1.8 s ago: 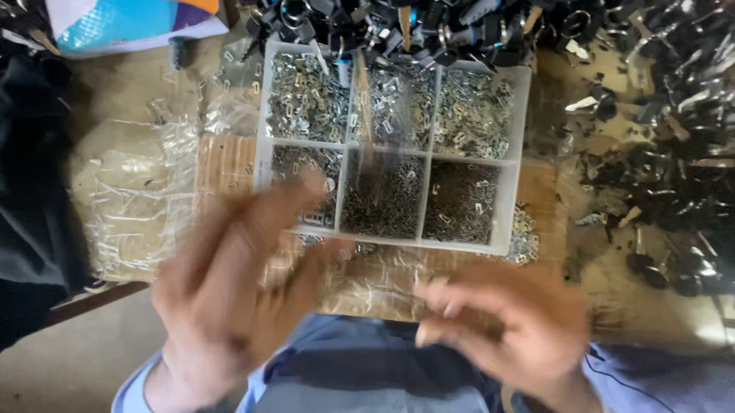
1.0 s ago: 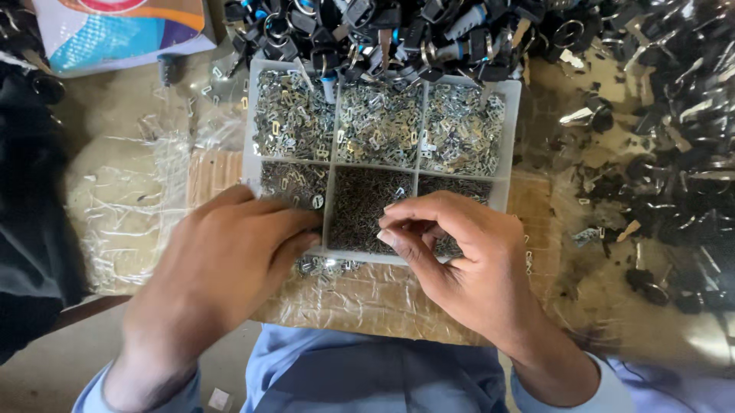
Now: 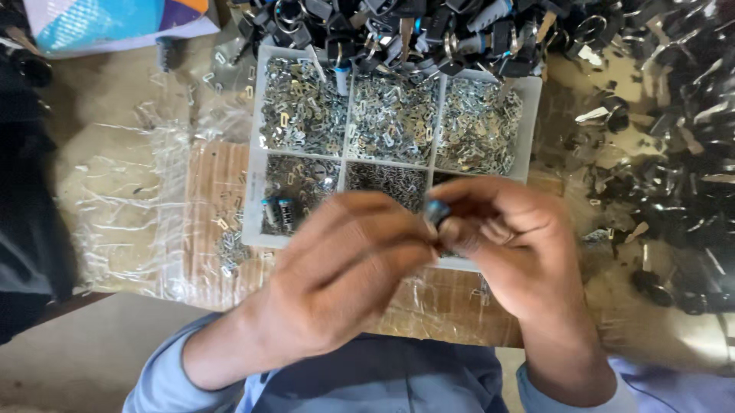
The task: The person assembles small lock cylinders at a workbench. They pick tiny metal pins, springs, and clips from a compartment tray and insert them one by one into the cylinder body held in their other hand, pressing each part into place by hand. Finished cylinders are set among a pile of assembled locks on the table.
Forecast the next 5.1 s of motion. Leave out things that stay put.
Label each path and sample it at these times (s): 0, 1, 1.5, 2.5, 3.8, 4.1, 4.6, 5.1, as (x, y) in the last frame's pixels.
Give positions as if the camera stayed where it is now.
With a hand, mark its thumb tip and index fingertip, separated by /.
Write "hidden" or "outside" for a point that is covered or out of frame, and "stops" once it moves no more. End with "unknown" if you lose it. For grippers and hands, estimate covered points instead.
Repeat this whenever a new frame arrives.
lock cylinder with blue cap: (435, 215) (426, 215) (420, 213) (424, 203) (430, 196) (433, 200) (423, 216) (426, 218)
left hand: (395, 267)/(409, 244) (408, 216)/(407, 202) (401, 220)/(401, 202) (397, 207)/(383, 192) (394, 213)/(384, 202) (391, 211)/(388, 199) (405, 226)/(402, 204) (402, 230)/(394, 217)
right hand: (442, 227)/(433, 200) (426, 236)/(444, 193) (424, 231)/(437, 190) (426, 221)/(441, 180) (428, 217)/(448, 176) (432, 218)/(455, 185) (426, 232)/(446, 202) (420, 235)/(442, 206)

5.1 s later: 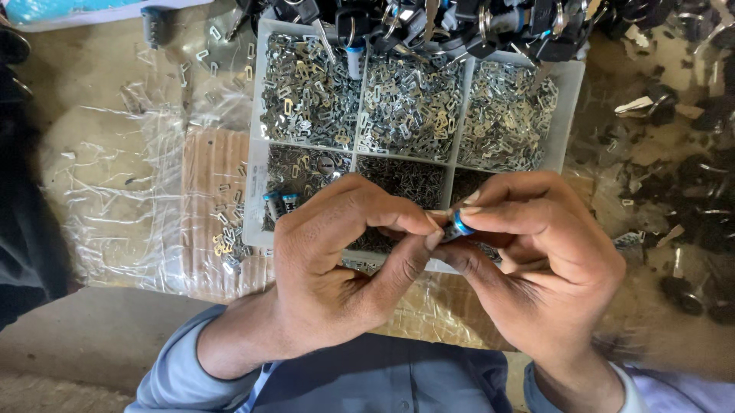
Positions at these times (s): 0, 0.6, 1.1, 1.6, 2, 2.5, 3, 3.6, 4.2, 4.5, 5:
lock cylinder with blue cap: (457, 226) (457, 226) (468, 209) (462, 225) (458, 226) (472, 208) (466, 222) (470, 207) (451, 230) (465, 213) (527, 385)
left hand: (430, 238)/(421, 225) (426, 240)/(415, 224) (414, 216)/(419, 193) (436, 237)/(410, 212) (439, 239)/(411, 217) (421, 219)/(423, 206) (429, 234)/(425, 219) (415, 212)/(420, 194) (432, 235)/(417, 210) (421, 210)/(416, 196) (585, 232)/(549, 225)
right hand: (447, 240)/(474, 209) (448, 239)/(474, 213) (465, 225)/(489, 185) (457, 236)/(481, 206) (458, 239)/(484, 212) (470, 223)/(495, 190) (466, 233)/(493, 208) (464, 231)/(490, 188) (452, 237)/(465, 210) (461, 224)/(478, 184) (521, 403)/(546, 379)

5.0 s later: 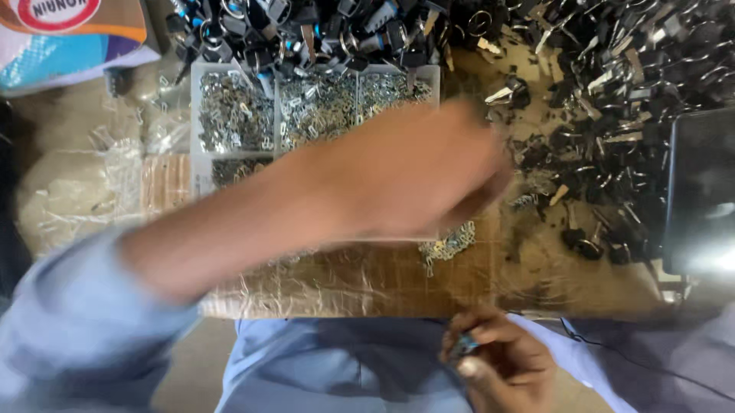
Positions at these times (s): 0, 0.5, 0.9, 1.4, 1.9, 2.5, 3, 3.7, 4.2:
lock cylinder with blue cap: (464, 345) (447, 343) (583, 363) (516, 293) (368, 365) (356, 359) (410, 343) (356, 362) (359, 357)
pair of black-headed keys on a ring: hidden (488, 201) (492, 331) (478, 272) stops
left hand: (466, 190)/(441, 192) (450, 190)/(487, 175) (467, 335)/(479, 316) (364, 310)/(383, 288) (291, 320)/(299, 303) (251, 326)/(249, 310) (384, 349)/(384, 332) (333, 360)/(340, 339) (337, 352)/(331, 342)
right hand: (463, 363)/(478, 335) (447, 358)/(456, 335) (572, 368)/(600, 359) (511, 310)/(536, 286) (359, 387)/(369, 343) (347, 383)/(356, 345) (403, 367)/(417, 326) (351, 374)/(355, 334) (356, 378)/(359, 337)

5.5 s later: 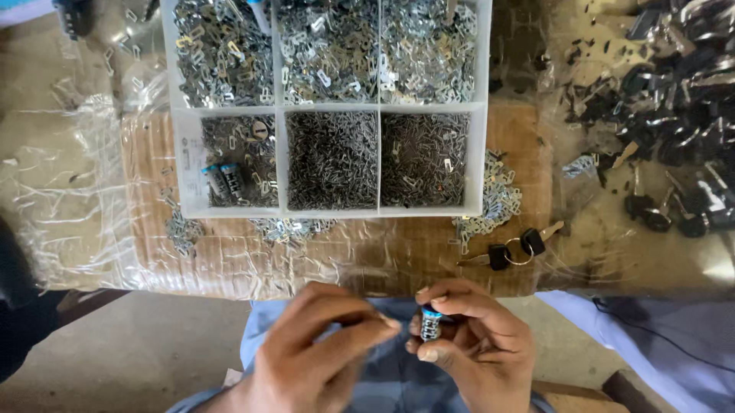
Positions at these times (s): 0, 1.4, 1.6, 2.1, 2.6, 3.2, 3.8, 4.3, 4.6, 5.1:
lock cylinder with blue cap: (431, 324) (446, 323) (441, 321) (489, 341) (433, 322) (399, 329) (409, 334) (411, 313) (425, 311) (400, 355)
left hand: (370, 339)/(377, 328) (421, 337)/(428, 331) (412, 349)/(417, 334) (427, 301)/(437, 267) (422, 334)/(417, 329) (358, 287)/(343, 248) (356, 296)/(343, 250) (339, 304)/(345, 281) (329, 294)/(332, 279) (378, 376)/(383, 365)
right hand: (420, 345)/(434, 304) (439, 351)/(455, 306) (435, 348)/(444, 307) (481, 361)/(500, 320) (426, 348)/(438, 306) (392, 353)/(398, 313) (398, 348)/(410, 310) (403, 338)/(415, 292) (414, 336)/(430, 290) (403, 364)/(397, 329)

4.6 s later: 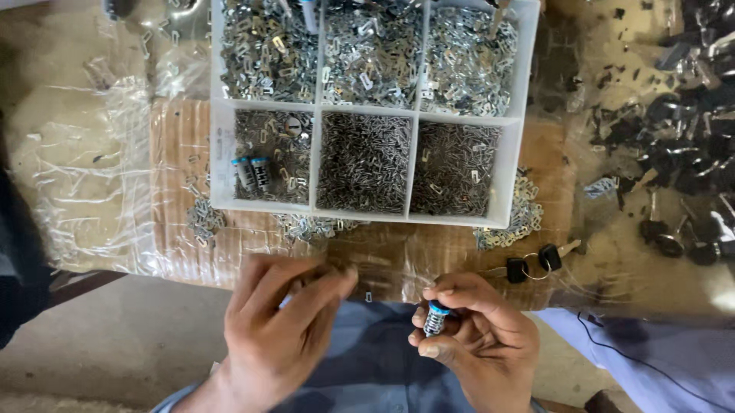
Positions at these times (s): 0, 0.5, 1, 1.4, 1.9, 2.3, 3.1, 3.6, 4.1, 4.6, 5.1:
lock cylinder with blue cap: (435, 319) (407, 361) (429, 337) (420, 320) (420, 350) (454, 376) (525, 335) (571, 308) (402, 313) hidden hidden
lock cylinder with blue cap: (261, 173) (261, 173) (261, 173) (261, 173) (261, 173) (261, 173) (261, 173) (261, 173) (261, 173) (261, 173) (381, 180)
pair of black-headed keys on a ring: (534, 264) (534, 264) (534, 264) (534, 264) (534, 264) (534, 264) (534, 264) (424, 284) (319, 303) outside hidden
left hand: (343, 295)/(351, 281) (384, 380)/(392, 370) (340, 308)/(342, 300) (373, 340)/(385, 328) (424, 369)/(419, 345) (456, 401)/(451, 382) (456, 365)/(450, 328) (471, 318)/(473, 295) (341, 328)/(329, 309) (275, 182)/(253, 132) (364, 188)/(351, 153)
right hand: (422, 343)/(442, 299) (408, 370)/(405, 335) (420, 361)/(432, 315) (411, 345)/(425, 302) (425, 362)/(425, 325) (463, 400)/(450, 355) (438, 353)/(445, 327) (564, 311)/(587, 301) (414, 322)/(420, 302) (429, 311)/(447, 259) (406, 179)/(391, 154)

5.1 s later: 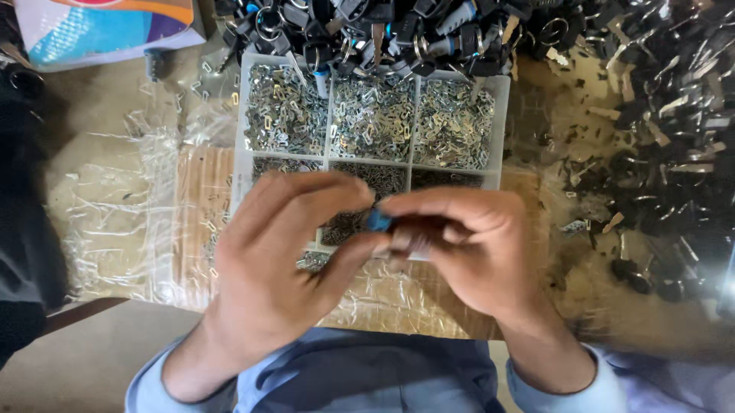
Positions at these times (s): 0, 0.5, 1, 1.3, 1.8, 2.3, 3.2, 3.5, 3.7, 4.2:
lock cylinder with blue cap: (380, 221) (413, 199) (405, 211) (411, 202) (404, 220) (413, 199) (408, 208) stops
left hand: (366, 231)/(355, 203) (374, 214)/(366, 204) (376, 218)/(377, 203) (385, 203)/(378, 200) (393, 216)/(382, 209) (380, 207)/(370, 202) (388, 214)/(381, 206) (393, 215)/(379, 208) (390, 215)/(382, 208) (398, 227)/(381, 215)
right hand: (402, 221)/(389, 199) (420, 205)/(421, 174) (405, 227)/(420, 187) (410, 219)/(425, 179) (410, 227)/(419, 203) (412, 216)/(428, 181) (409, 224)/(424, 189) (412, 226)/(420, 196) (407, 225)/(417, 195) (405, 225)/(418, 197)

